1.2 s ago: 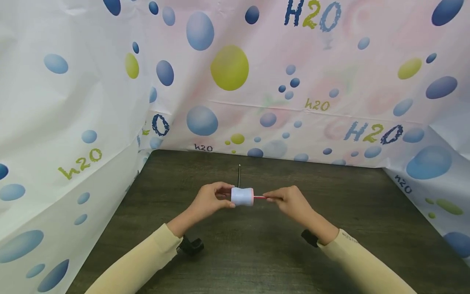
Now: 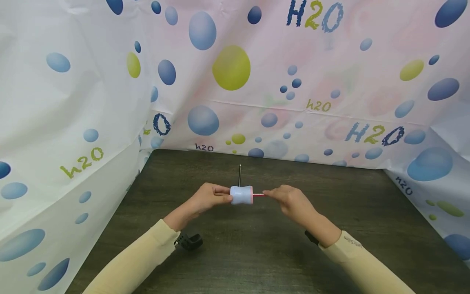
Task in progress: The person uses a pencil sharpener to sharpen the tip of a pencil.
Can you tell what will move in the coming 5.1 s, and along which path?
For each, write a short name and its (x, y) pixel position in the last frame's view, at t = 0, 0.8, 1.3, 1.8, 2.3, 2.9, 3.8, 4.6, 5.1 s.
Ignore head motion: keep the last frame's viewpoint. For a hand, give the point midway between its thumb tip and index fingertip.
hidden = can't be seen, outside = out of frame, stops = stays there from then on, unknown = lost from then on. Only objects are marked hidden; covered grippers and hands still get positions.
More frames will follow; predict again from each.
red pencil: (266, 194) (269, 195) (264, 196) (269, 205) (267, 193) (266, 200) (267, 195) (268, 207) (266, 198)
left hand: (232, 196) (231, 186) (232, 194) (236, 198) (232, 193) (234, 202) (232, 198) (234, 202) (233, 197)
right hand: (272, 195) (269, 198) (270, 196) (267, 206) (270, 195) (266, 203) (269, 196) (267, 209) (267, 200)

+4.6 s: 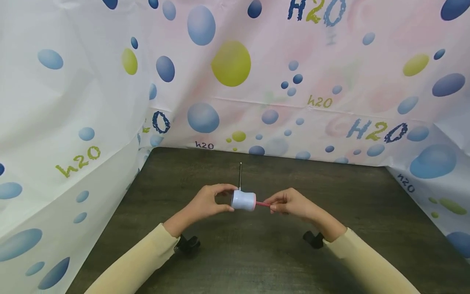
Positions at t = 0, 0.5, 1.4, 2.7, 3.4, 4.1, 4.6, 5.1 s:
light blue pencil sharpener with pink end: (244, 200) (243, 196) (243, 193) (241, 190) (243, 196) (243, 191) (245, 198) (247, 193)
red pencil: (269, 205) (267, 196) (268, 198) (266, 192) (268, 198) (268, 191) (268, 199) (271, 197)
left hand: (234, 201) (234, 196) (236, 192) (230, 186) (235, 197) (232, 189) (236, 197) (239, 190)
right hand: (267, 207) (268, 198) (266, 199) (265, 193) (269, 200) (269, 191) (268, 202) (268, 199)

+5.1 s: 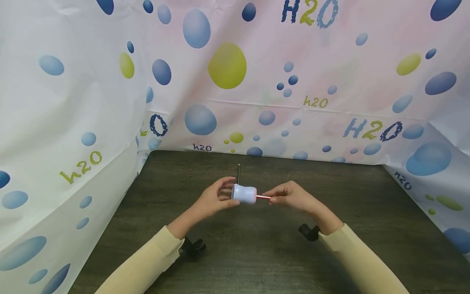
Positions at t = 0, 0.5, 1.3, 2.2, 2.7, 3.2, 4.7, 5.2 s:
light blue pencil sharpener with pink end: (245, 194) (245, 200) (241, 198) (241, 194) (246, 199) (243, 185) (243, 195) (248, 206)
red pencil: (269, 198) (269, 198) (265, 202) (264, 193) (270, 205) (267, 185) (267, 194) (272, 212)
left hand: (237, 191) (235, 203) (233, 196) (232, 197) (234, 197) (229, 185) (234, 196) (238, 203)
right hand: (266, 200) (274, 197) (263, 203) (267, 194) (266, 205) (266, 187) (270, 194) (267, 211)

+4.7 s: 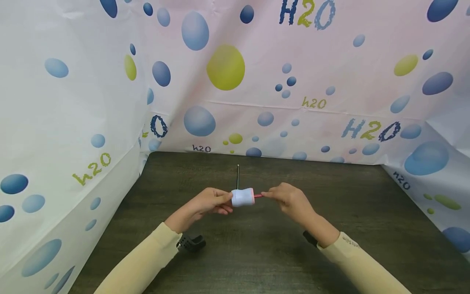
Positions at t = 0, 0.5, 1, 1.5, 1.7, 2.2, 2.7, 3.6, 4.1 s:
light blue pencil sharpener with pink end: (243, 197) (248, 207) (248, 194) (246, 202) (248, 205) (248, 190) (244, 200) (246, 198) (225, 182)
red pencil: (267, 195) (271, 213) (272, 196) (269, 207) (271, 210) (272, 188) (267, 200) (271, 202) (287, 188)
left hand: (233, 198) (237, 205) (233, 192) (238, 203) (240, 205) (234, 191) (236, 199) (238, 197) (216, 182)
right hand: (269, 195) (267, 212) (271, 198) (267, 209) (269, 211) (274, 190) (269, 201) (269, 203) (291, 190)

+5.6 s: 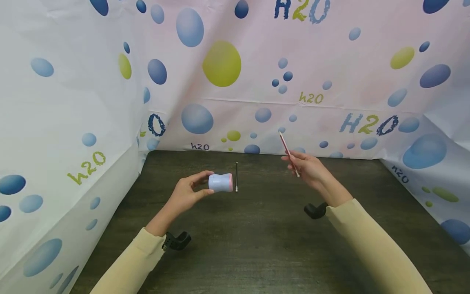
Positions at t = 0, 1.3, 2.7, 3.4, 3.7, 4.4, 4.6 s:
red pencil: (289, 154) (277, 160) (269, 175) stops
right hand: (287, 153) (276, 159) (268, 176) stops

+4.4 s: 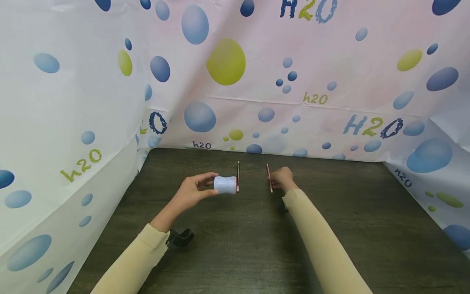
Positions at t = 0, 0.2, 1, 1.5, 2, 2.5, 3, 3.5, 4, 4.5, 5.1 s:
right hand: (269, 178) (269, 178) (274, 174) (277, 175) (266, 178) (255, 175) (248, 173) (245, 173) (242, 173) (238, 176) (235, 179)

